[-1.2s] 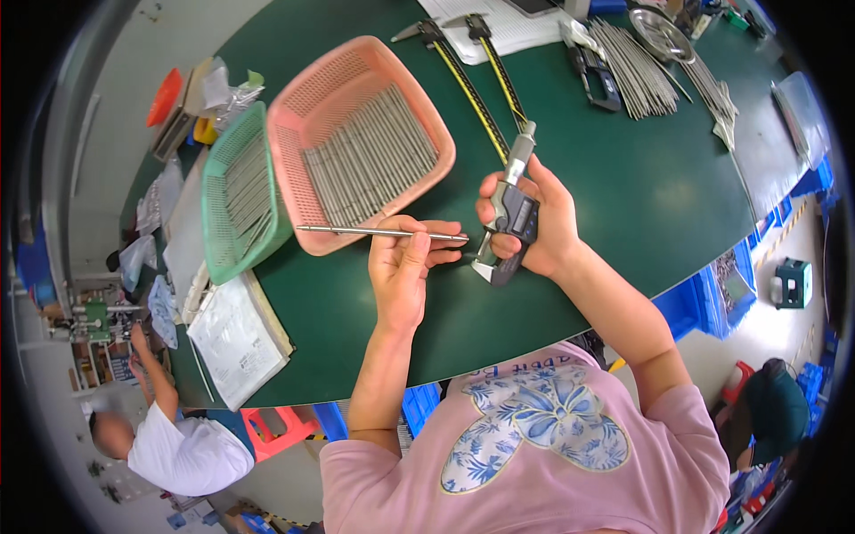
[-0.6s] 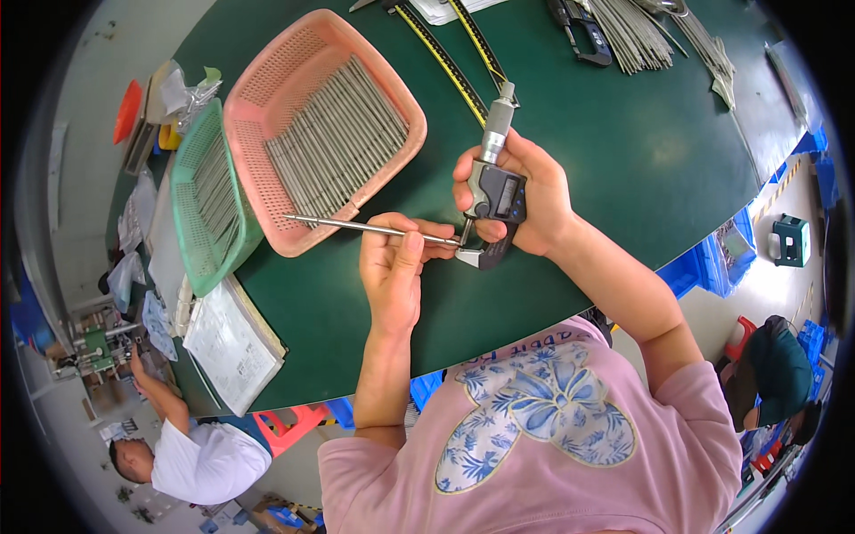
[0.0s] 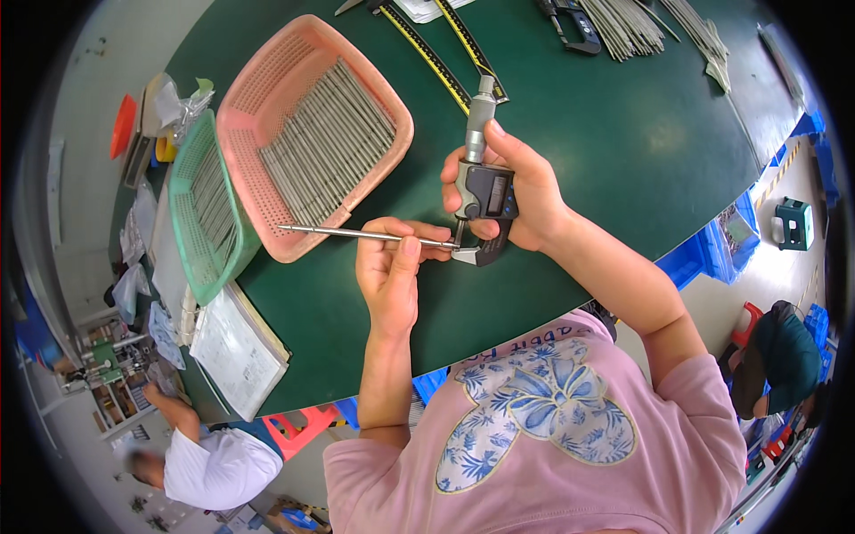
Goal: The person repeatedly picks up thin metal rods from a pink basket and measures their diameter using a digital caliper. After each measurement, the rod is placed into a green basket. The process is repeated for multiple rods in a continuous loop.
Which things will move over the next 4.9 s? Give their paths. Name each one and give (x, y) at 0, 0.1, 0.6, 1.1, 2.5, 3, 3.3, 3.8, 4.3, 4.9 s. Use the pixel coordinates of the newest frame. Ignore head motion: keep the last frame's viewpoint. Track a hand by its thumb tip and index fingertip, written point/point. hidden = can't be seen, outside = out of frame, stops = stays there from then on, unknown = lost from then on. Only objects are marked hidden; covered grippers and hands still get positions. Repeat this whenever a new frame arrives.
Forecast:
thin metal rod: (367, 235) (369, 235) (373, 236) (374, 244) (367, 243) (371, 245) (372, 244) (374, 245) (375, 256) (377, 257)
left hand: (409, 236)/(407, 226) (412, 236)/(408, 226) (430, 242)/(409, 227) (430, 248)/(409, 230) (402, 231)/(410, 229) (415, 239)/(421, 239) (416, 241)/(422, 239) (424, 244)/(417, 239) (432, 256)/(419, 242) (436, 260)/(422, 243)
right hand: (498, 116)/(453, 174) (497, 116)/(452, 174) (489, 120)/(445, 178) (486, 121)/(449, 179) (494, 116)/(451, 173) (490, 124)/(449, 180) (480, 126)/(448, 182) (484, 122)/(446, 186) (480, 123)/(446, 188) (478, 127)/(448, 190)

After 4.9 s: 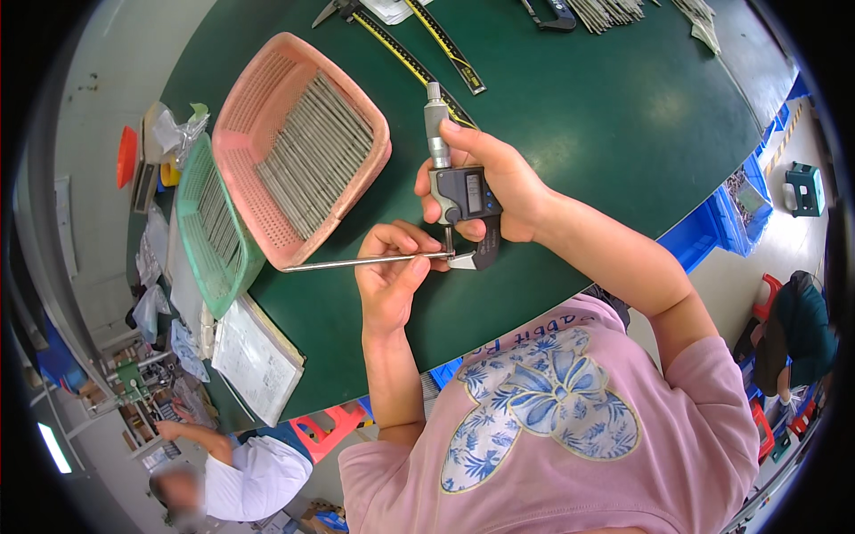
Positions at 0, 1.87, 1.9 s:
thin metal rod: (369, 260) (240, 259) (238, 255)
digital micrometer: (456, 188) (521, 91) (519, 91)
left hand: (426, 257)/(412, 242) (229, 270)/(231, 260) (232, 266)/(234, 257)
right hand: (450, 122)/(429, 188) (499, 93)/(523, 90) (501, 89)/(524, 84)

